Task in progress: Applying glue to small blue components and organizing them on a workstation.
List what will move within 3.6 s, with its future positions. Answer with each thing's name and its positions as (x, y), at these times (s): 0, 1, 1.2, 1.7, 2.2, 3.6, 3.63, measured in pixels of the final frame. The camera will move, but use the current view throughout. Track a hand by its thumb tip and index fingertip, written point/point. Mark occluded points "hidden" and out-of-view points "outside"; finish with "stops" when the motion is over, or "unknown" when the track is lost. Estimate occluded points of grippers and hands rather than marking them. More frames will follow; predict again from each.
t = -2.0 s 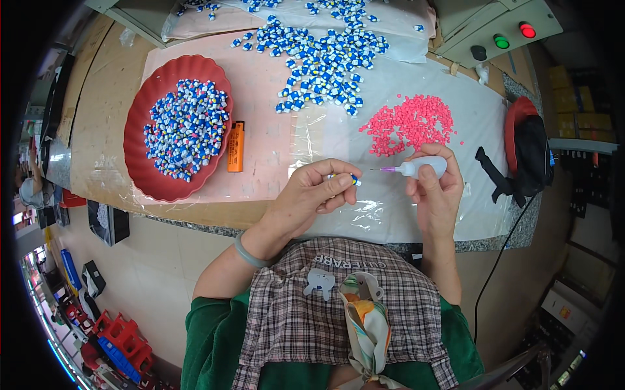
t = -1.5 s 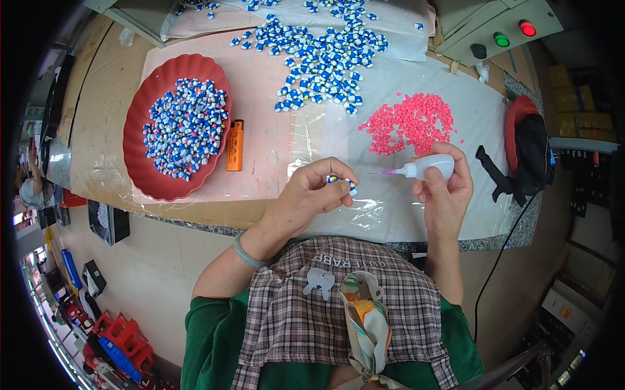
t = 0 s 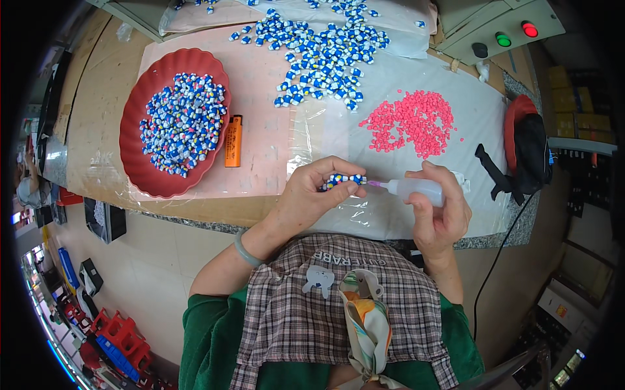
small white glue bottle with purple nozzle: (417, 191) (385, 157) (381, 155) (399, 154) (393, 163) (395, 167) (397, 167)
bunch of small blue-and-white components: (344, 180) (328, 181) (326, 181) (327, 179) (331, 178) (320, 165) (317, 163)
left hand: (354, 188)/(361, 173) (340, 187)/(346, 175) (339, 188)/(344, 175) (340, 186)/(346, 173) (344, 183)/(348, 172) (330, 141)/(339, 150) (328, 134)/(337, 145)
right hand: (414, 191)/(429, 161) (379, 159)/(379, 144) (378, 158)/(377, 144) (375, 158)/(380, 155) (367, 170)/(373, 167) (370, 172)/(377, 152) (373, 172)/(378, 153)

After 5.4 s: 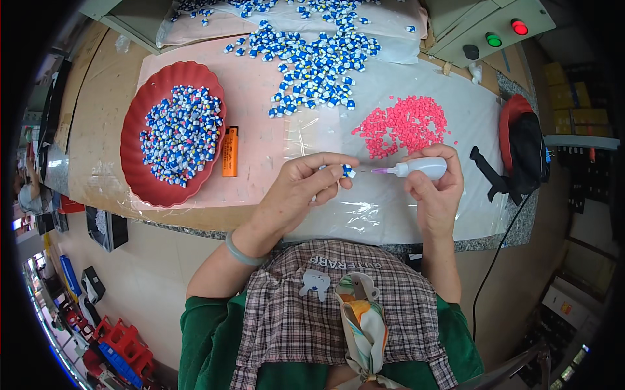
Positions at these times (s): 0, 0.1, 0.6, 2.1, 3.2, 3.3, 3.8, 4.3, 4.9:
small white glue bottle with purple nozzle: (422, 169) (423, 170) (416, 190) (397, 164) (388, 169) (391, 170) (381, 184) (373, 187) (399, 175)
bunch of small blue-and-white components: (339, 172) (337, 177) (336, 183) (326, 187) (302, 176) (308, 178) (329, 189) (335, 189) hidden
left hand: (341, 169)/(355, 163) (343, 177)/(354, 170) (348, 188)/(354, 174) (337, 193)/(343, 180) (312, 179)/(317, 166) (320, 182)/(325, 168) (339, 193)/(346, 175) (342, 193)/(348, 178) (186, 120)/(186, 108)
right hand: (409, 173)/(416, 151) (413, 172)/(424, 145) (420, 190)/(430, 154) (386, 160)/(394, 155) (378, 168)/(381, 160) (375, 171)/(379, 166) (355, 190)/(363, 176) (350, 184)/(360, 169) (377, 175)/(381, 170)

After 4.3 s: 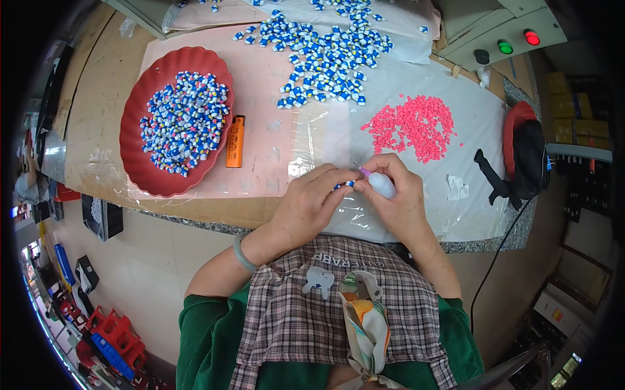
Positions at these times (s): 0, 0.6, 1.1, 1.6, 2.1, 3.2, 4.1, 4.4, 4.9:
small white glue bottle with purple nozzle: (381, 184) (407, 173) (407, 179) (402, 171) (426, 172) (415, 192) (401, 167) (388, 163) (379, 163)
small blue-and-white component: hidden hidden hidden (334, 161) (352, 176) (354, 178) (335, 178) (333, 179) (316, 169)
left hand: (349, 189)/(356, 174) (191, 106)/(192, 95) (279, 111)/(286, 97) (326, 158)/(333, 148) (345, 182)/(351, 167) (348, 188)/(352, 170) (330, 185)/(332, 170) (330, 189)/(331, 173) (312, 175)/(314, 163)
right hand: (357, 181)/(368, 166) (384, 172)/(389, 168) (383, 177)/(389, 174) (402, 173)/(405, 157) (431, 168)/(430, 145) (404, 199)/(426, 161) (387, 163)/(398, 151) (379, 160)/(387, 153) (376, 162)/(380, 153)

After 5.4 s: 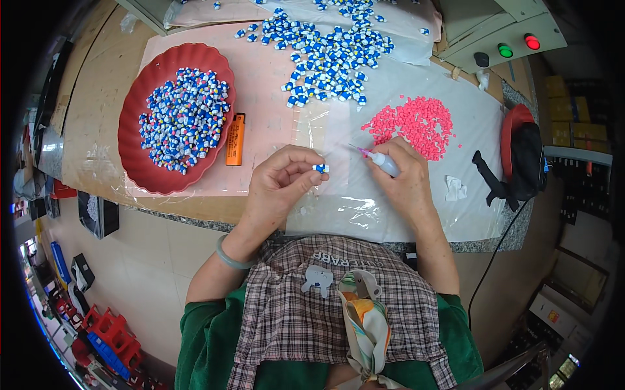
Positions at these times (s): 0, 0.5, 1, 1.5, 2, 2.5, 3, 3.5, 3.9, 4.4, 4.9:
small white glue bottle with purple nozzle: (385, 164) (392, 166) (395, 175) (381, 182) (387, 178) (387, 181) (404, 173) (420, 177) (414, 186) (408, 187) (422, 163)
small blue-and-white component: (321, 169) (327, 173) (344, 178) (347, 184) (329, 162) hidden hidden hidden hidden hidden hidden
pair of small blue-and-white components: hidden hidden hidden hidden hidden hidden (339, 159) (338, 175) (338, 177) (337, 178) (322, 173)
left hand: (317, 174)/(320, 161) (324, 178)/(327, 165) (341, 184)/(346, 171) (343, 189)/(350, 177) (329, 164)/(337, 155) (294, 108)/(292, 94) (328, 157)/(340, 146) (347, 181)/(350, 168) (348, 185)/(350, 169) (347, 185)/(350, 170) (331, 177)/(333, 164)
right hand: (374, 162)/(379, 153) (369, 168)/(372, 167) (368, 181)/(367, 178) (356, 184)/(367, 169) (362, 178)/(372, 154) (365, 181)/(371, 166) (399, 173)/(401, 155) (420, 174)/(429, 143) (404, 187)/(422, 154) (394, 190)/(415, 157) (407, 167)/(418, 149)

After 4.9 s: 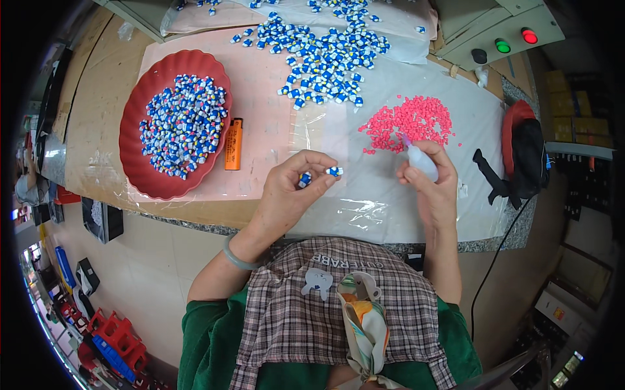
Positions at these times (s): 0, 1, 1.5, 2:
small white glue bottle with purple nozzle: (421, 163) (396, 165) (391, 166) (387, 179)
pair of small blue-and-white components: (320, 175) (318, 176) (307, 173) (331, 184)
left hand: (330, 180)/(331, 166) (329, 180)/(330, 167) (318, 175)/(319, 161) (340, 187)/(343, 174)
right hand: (406, 168)/(416, 149) (386, 164)/(388, 153) (384, 165)/(387, 156) (362, 181)/(369, 174)

